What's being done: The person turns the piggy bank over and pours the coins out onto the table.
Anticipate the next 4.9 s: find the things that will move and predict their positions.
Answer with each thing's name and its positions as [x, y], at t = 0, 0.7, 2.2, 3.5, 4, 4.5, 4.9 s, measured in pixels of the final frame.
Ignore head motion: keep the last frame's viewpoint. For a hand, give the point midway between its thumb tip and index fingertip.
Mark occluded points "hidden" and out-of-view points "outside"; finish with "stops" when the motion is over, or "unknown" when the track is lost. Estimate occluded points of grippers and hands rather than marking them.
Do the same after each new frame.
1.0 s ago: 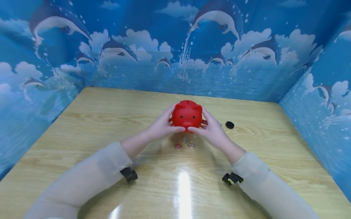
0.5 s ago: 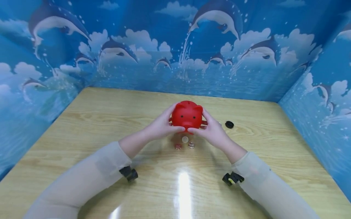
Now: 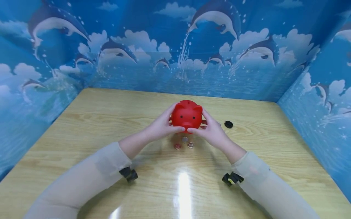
red piggy bank: [187, 116] [187, 119] [190, 105] [189, 114] [190, 112] [189, 114] [187, 116]
right hand: [191, 116] [191, 118] [196, 110] [194, 110] [195, 111] [196, 111] [192, 113]

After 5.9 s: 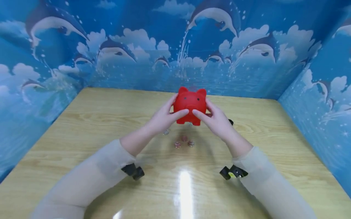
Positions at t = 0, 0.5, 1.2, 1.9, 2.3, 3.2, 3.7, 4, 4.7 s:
red piggy bank: [190, 106] [192, 98] [188, 115] [185, 116] [185, 114] [190, 103] [186, 116] [187, 112] [186, 116]
left hand: [185, 100] [185, 99] [182, 109] [182, 111] [182, 108] [184, 107] [182, 111] [183, 108] [183, 112]
right hand: [197, 101] [198, 100] [193, 110] [191, 113] [191, 110] [195, 107] [190, 113] [192, 109] [191, 113]

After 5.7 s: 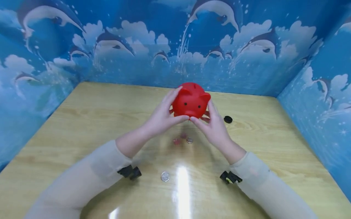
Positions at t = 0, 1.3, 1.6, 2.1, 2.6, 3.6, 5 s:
red piggy bank: [190, 101] [187, 107] [186, 112] [186, 111] [186, 109] [189, 99] [190, 96]

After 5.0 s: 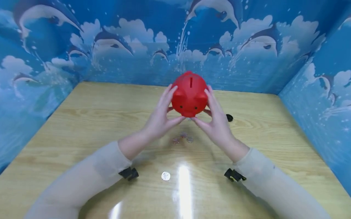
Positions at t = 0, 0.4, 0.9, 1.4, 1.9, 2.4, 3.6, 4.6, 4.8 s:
red piggy bank: [189, 95] [192, 88] [192, 91] [186, 103] [192, 95] [186, 103] [188, 113] [185, 103] [184, 113]
left hand: [184, 102] [185, 100] [185, 103] [182, 105] [184, 107] [182, 109] [179, 107] [180, 107] [180, 110]
right hand: [195, 103] [198, 101] [197, 104] [192, 106] [199, 108] [193, 110] [194, 106] [189, 108] [188, 110]

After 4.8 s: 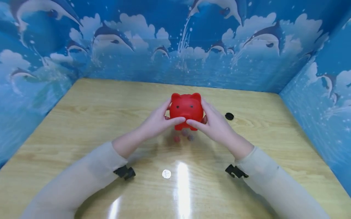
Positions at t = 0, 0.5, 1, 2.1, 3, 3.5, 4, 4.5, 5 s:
red piggy bank: [186, 111] [188, 97] [191, 96] [186, 111] [184, 102] [182, 104] stops
right hand: [190, 109] [195, 107] [197, 106] [190, 112] [187, 104] [185, 104] stops

